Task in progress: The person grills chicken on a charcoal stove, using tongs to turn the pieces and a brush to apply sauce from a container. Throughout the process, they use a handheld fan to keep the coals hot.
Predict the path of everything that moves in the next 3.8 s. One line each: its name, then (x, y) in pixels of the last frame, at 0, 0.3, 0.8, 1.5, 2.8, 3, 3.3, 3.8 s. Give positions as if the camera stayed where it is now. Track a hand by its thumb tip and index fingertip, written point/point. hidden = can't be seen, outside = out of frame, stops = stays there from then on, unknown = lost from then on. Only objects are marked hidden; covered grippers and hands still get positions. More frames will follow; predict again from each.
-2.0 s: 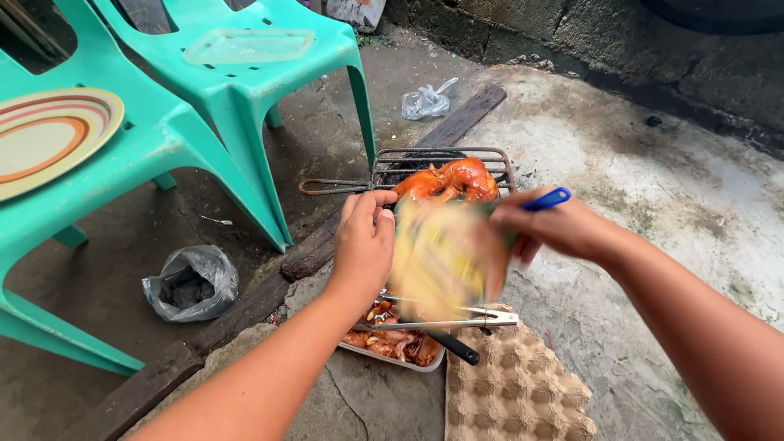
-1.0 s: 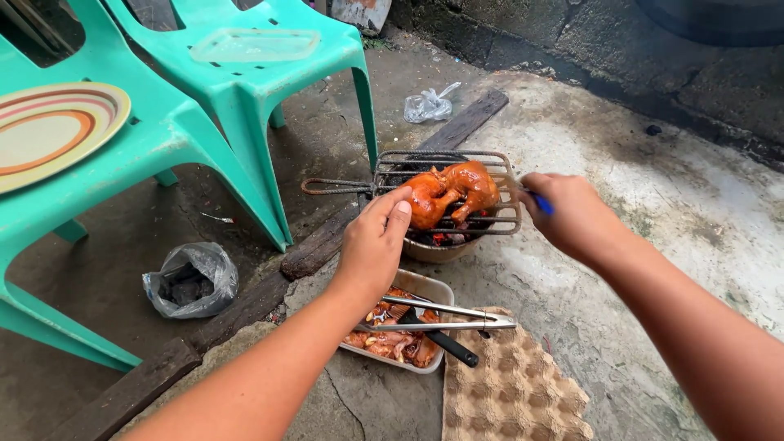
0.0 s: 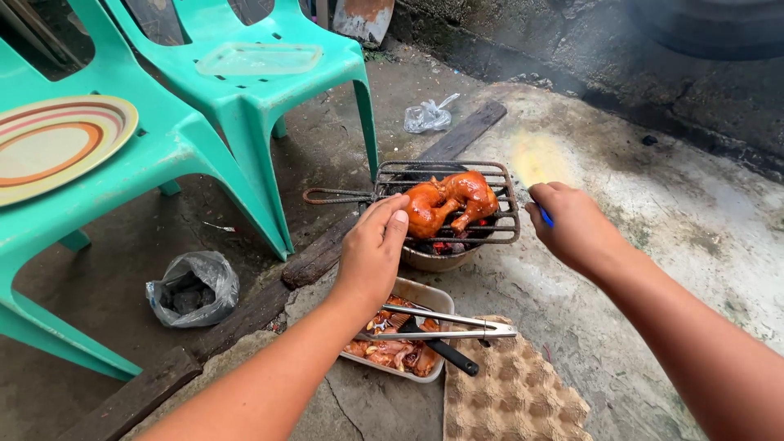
yellow cartoon hand fan with blue handle: (537, 164) (492, 212) (454, 275) (439, 301) (442, 292) (551, 167) (543, 168) (443, 286)
right hand: (521, 207)/(521, 202) (506, 225)/(503, 222) (493, 243)/(488, 246) (486, 248)/(478, 249) (501, 244)/(487, 244) (526, 205)/(525, 195) (523, 209)/(522, 201) (492, 244)/(483, 244)

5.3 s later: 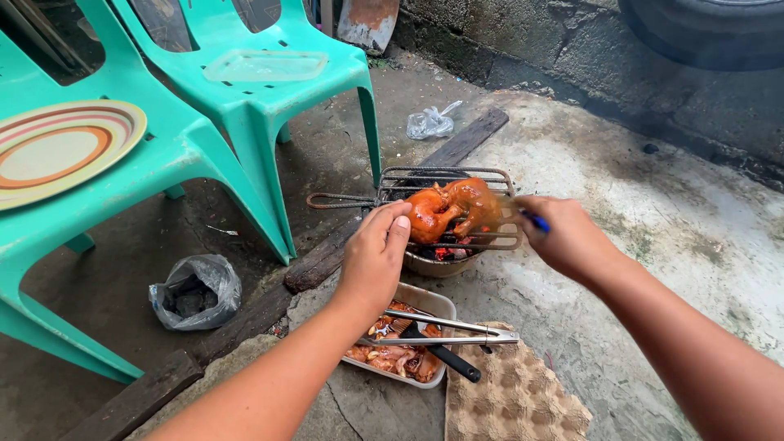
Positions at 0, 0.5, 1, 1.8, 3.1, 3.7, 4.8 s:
yellow cartoon hand fan with blue handle: (492, 211) (450, 262) (481, 229) (537, 186) (489, 213) (436, 300) (481, 232)
right hand: (505, 229)/(499, 221) (489, 245)/(480, 235) (499, 239)/(487, 229) (512, 220)/(516, 216) (509, 235)/(494, 222) (487, 259)/(471, 259) (503, 247)/(488, 239)

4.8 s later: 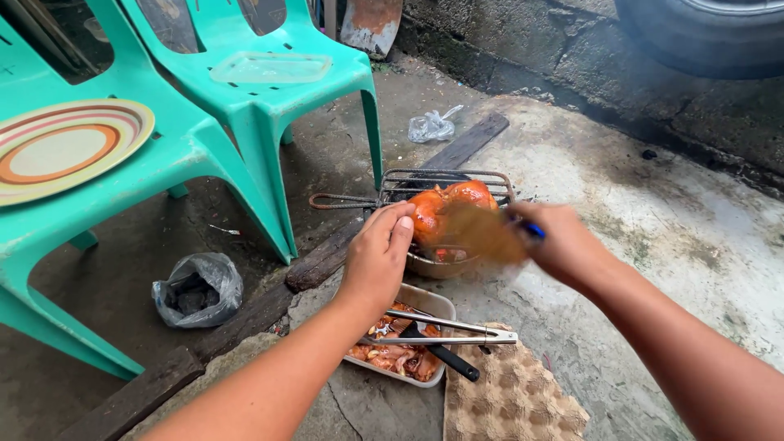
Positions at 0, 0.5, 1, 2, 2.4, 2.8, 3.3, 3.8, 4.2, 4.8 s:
yellow cartoon hand fan with blue handle: (481, 233) (480, 233) (449, 287) (437, 284) (486, 219) (525, 185) (444, 300) (489, 216) (529, 176) (453, 263)
right hand: (502, 247)/(488, 240) (504, 236)/(502, 234) (488, 260)/(475, 262) (482, 237)/(469, 249) (499, 230)/(498, 228) (504, 221)/(506, 212) (494, 260)/(486, 258) (503, 231)/(501, 230) (512, 217)/(514, 210) (496, 252)/(483, 251)

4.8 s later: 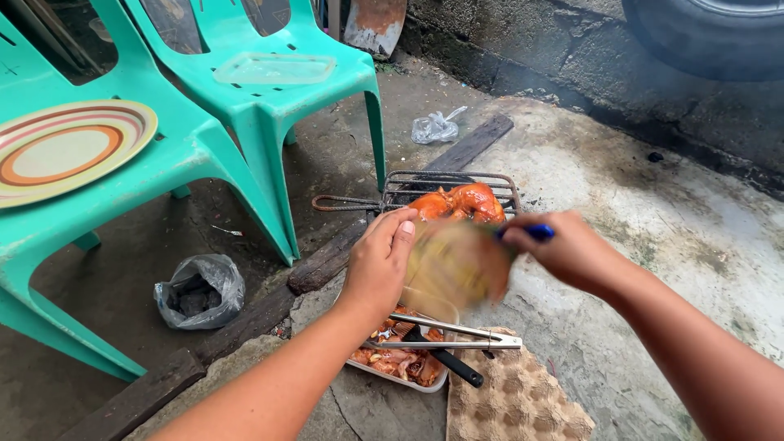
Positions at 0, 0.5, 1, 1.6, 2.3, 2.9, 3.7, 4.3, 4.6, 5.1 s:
yellow cartoon hand fan with blue handle: (456, 263) (525, 207) (448, 305) (449, 289) (447, 276) (510, 202) (445, 304) (480, 258) (534, 191) (449, 295)
right hand: (499, 253)/(486, 252) (524, 225)/(526, 222) (495, 260)/(481, 263) (495, 256)/(492, 255) (501, 255)/(471, 237) (520, 236)/(508, 232) (505, 262)/(487, 266) (504, 253)/(494, 246) (526, 229)/(516, 228) (494, 249)/(487, 254)

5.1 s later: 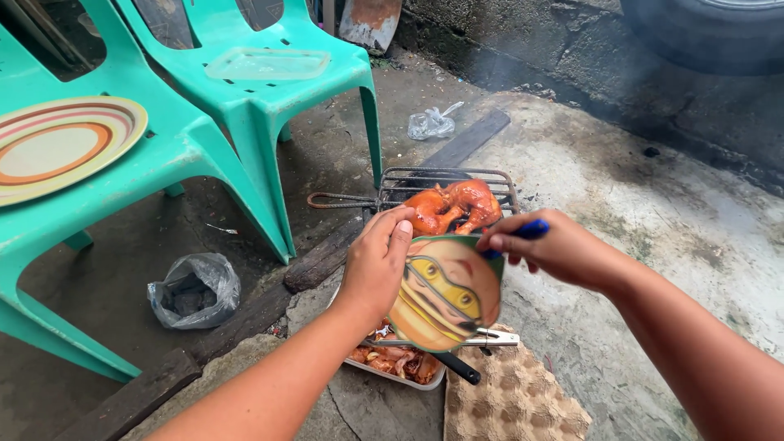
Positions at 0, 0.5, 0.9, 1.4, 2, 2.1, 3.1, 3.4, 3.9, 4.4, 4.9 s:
yellow cartoon hand fan with blue handle: (443, 292) (516, 183) (527, 180) (437, 287) (506, 198) (449, 266) (543, 178) (533, 176) (455, 257) (464, 244) (525, 190)
right hand: (489, 245)/(482, 250) (511, 223)/(503, 216) (516, 228)/(511, 229) (495, 249)/(476, 247) (515, 228)/(507, 223) (502, 244)/(487, 240) (531, 223)/(520, 217) (531, 229)/(520, 223) (506, 245)/(494, 238) (508, 243)/(495, 239) (527, 230)/(515, 225)

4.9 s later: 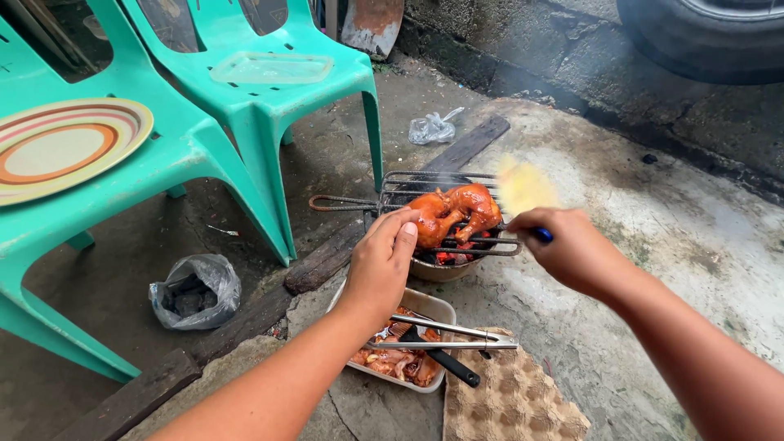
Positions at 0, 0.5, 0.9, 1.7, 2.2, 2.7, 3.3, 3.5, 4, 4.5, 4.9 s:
yellow cartoon hand fan with blue handle: (524, 191) (437, 297) (442, 292) (484, 232) (545, 184) (442, 282) (547, 179) (452, 265) (535, 181) (490, 226) (497, 224)
left hand: (410, 224)/(416, 213) (405, 220)/(416, 211) (408, 222)/(415, 211) (415, 224)/(419, 211) (417, 227)/(421, 215) (411, 225)/(417, 214) (415, 227)/(420, 218) (413, 227)/(419, 216) (418, 228)/(422, 214) (487, 258)/(468, 203) (497, 242)/(474, 185)
right hand: (526, 231)/(514, 226) (495, 257)/(480, 252) (497, 254)/(479, 252) (512, 243)/(494, 238) (533, 232)/(516, 223) (503, 248)/(488, 250) (536, 224)/(525, 218) (506, 248)/(490, 249) (529, 230)/(512, 224) (525, 229)/(514, 218) (497, 241)/(496, 213)

